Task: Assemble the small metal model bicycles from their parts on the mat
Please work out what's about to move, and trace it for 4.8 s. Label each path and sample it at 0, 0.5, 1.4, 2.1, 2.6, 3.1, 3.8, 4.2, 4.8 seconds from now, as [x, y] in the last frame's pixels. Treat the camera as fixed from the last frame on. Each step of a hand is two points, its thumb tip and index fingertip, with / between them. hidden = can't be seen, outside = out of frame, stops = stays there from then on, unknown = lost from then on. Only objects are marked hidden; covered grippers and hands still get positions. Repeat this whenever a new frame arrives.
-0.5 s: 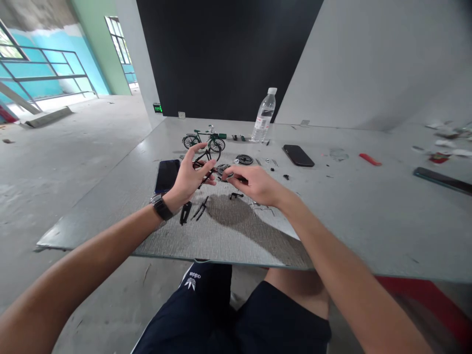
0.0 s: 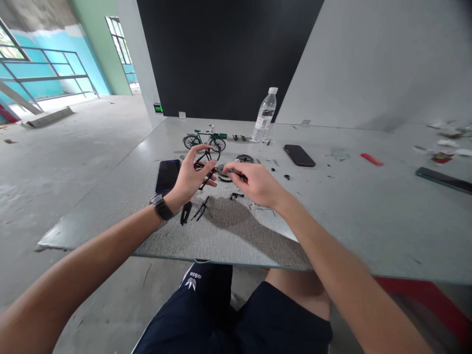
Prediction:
black model bicycle frame: [207, 164] [209, 164] [210, 164] [209, 163] [209, 164] [207, 167] [210, 174] stops
small black screwdriver: [234, 172] [231, 172] [231, 174] [222, 171] hidden hidden [217, 151] stops
left hand: [216, 161]/[211, 149] [218, 162]/[211, 149] [219, 163]/[214, 150] [220, 164]/[215, 150] [220, 164]/[216, 152] [219, 164]/[212, 153] [220, 165]/[216, 161] [220, 166]/[218, 160] [218, 167]/[220, 158]
right hand: [230, 174]/[222, 175] [228, 174]/[219, 174] [228, 175]/[218, 172] [227, 177]/[217, 171] [229, 176]/[224, 175] [225, 170]/[215, 167] [211, 154]/[203, 144] [209, 155]/[210, 148] [213, 154]/[209, 146]

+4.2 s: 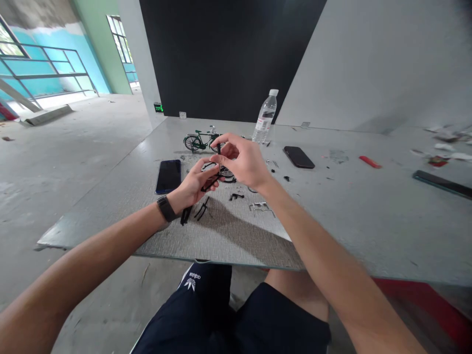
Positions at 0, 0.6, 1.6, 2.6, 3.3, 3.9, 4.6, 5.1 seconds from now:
black model bicycle frame: [212, 176] [212, 177] [215, 179] [214, 179] [214, 180] [213, 180] [194, 155] [195, 154]
small black screwdriver: [219, 151] [219, 151] [220, 154] [221, 152] [221, 153] [224, 157] [211, 162] [211, 165]
left hand: [220, 167]/[219, 161] [219, 168]/[221, 159] [225, 171]/[223, 163] [223, 170]/[225, 163] [222, 171]/[225, 166] [224, 172]/[223, 165] [208, 153]/[202, 138] [206, 156]/[203, 143]
right hand: [211, 155]/[212, 149] [214, 155]/[211, 146] [212, 157]/[212, 152] [214, 155]/[218, 147] [216, 157]/[214, 153] [213, 161]/[220, 156] [214, 163]/[218, 171] [211, 167]/[218, 175]

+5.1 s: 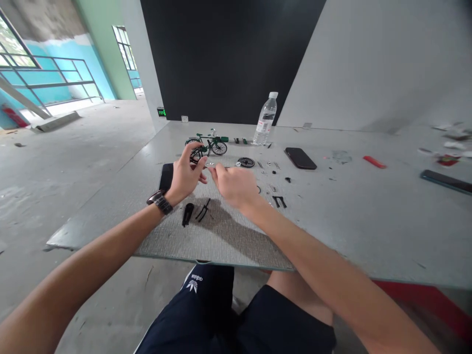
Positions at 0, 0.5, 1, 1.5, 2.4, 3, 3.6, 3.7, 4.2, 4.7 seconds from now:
black model bicycle frame: [196, 157] [197, 158] [198, 158] [204, 170] [211, 165] [209, 163] [205, 163] [204, 163] [200, 161] [204, 163]
small black screwdriver: [211, 167] [210, 170] [211, 168] [232, 149] [229, 158] [232, 152] [235, 151] [241, 139] [265, 145] [260, 174]
left hand: [207, 159]/[204, 146] [206, 161]/[205, 148] [207, 161]/[204, 148] [212, 156]/[211, 155] [212, 157]/[211, 152] [215, 163]/[215, 162] [217, 161]/[214, 168] [215, 160]/[213, 165] [208, 158]/[208, 163] [211, 161]/[212, 166]
right hand: [211, 170]/[219, 177] [210, 174]/[215, 180] [210, 170]/[218, 185] [223, 152]/[236, 165] [211, 172]/[232, 168] [216, 168]/[234, 164] [218, 161]/[228, 163] [243, 140]/[232, 156] [256, 143]/[257, 147] [255, 188]/[257, 186]

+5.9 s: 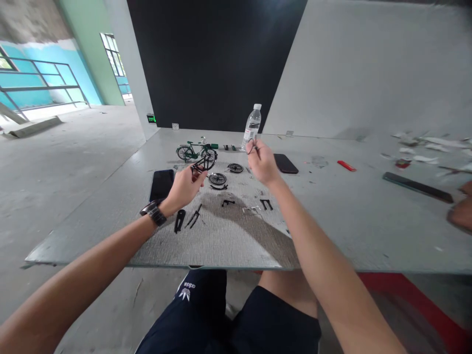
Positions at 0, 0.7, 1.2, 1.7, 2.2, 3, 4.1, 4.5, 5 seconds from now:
black model bicycle frame: [203, 166] [204, 172] [208, 169] [207, 173] [206, 174] [204, 171] [197, 174] stops
small black screwdriver: [257, 148] [220, 171] [232, 163] hidden hidden [227, 168] [225, 171] stops
thin black rubber ring: [249, 148] [214, 169] [224, 161] hidden hidden hidden hidden hidden hidden
left hand: [208, 172]/[204, 179] [210, 179]/[201, 183] [210, 175]/[203, 181] [210, 180]/[202, 186] [210, 174]/[210, 182] [212, 174]/[208, 177] [210, 169]/[210, 169] stops
right hand: [246, 141]/[242, 152] [212, 170]/[214, 170] [223, 160]/[226, 164] [214, 171]/[210, 167] [213, 172]/[211, 172] [215, 166]/[218, 172] [206, 171]/[212, 178] [205, 173]/[209, 180] [204, 174]/[208, 179]

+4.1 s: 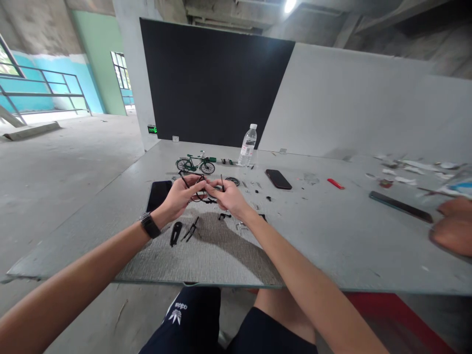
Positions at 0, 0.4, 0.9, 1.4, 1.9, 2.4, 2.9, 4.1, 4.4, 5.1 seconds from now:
black model bicycle frame: [195, 186] [194, 185] [194, 185] [190, 186] [191, 187] [191, 187] [191, 187] [186, 182] stops
small black screwdriver: [222, 185] [221, 185] [219, 185] [228, 171] [220, 194] [219, 203] hidden [219, 196] [216, 208] [216, 209]
left hand: [208, 182]/[207, 182] [207, 182]/[207, 184] [208, 182]/[207, 184] [203, 178]/[203, 182] [204, 179]/[204, 183] [205, 180]/[205, 184] [205, 180]/[205, 184] [199, 173]/[199, 177] stops
right hand: [204, 184]/[209, 190] [203, 185]/[207, 192] [202, 187]/[205, 192] [224, 172]/[225, 179] [221, 191]/[214, 194] [214, 208]/[216, 208] [213, 206]/[215, 210] [213, 196]/[209, 198] [209, 210]/[205, 213] [213, 212]/[206, 216]

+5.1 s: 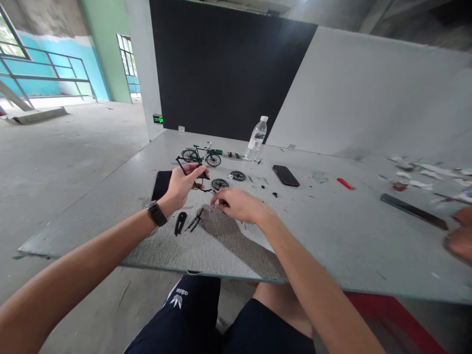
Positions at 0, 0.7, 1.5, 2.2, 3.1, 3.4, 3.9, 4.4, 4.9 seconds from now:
small black screwdriver: [222, 203] [217, 208] [217, 209] [216, 210] [217, 209] [217, 209] [217, 209] [222, 198] [229, 184]
left hand: [208, 166]/[206, 169] [208, 165]/[207, 170] [208, 165]/[207, 170] [209, 165]/[207, 170] [209, 165]/[207, 170] [209, 166]/[207, 170] [210, 166]/[207, 171] [211, 168]/[209, 172] [217, 179]/[213, 180]
right hand: [219, 205]/[212, 208] [213, 209]/[207, 212] [214, 211]/[207, 213] [212, 211]/[205, 211] [216, 211]/[210, 214] [215, 210]/[210, 215] [218, 209]/[209, 213] [217, 198]/[210, 200] [224, 181]/[215, 180]

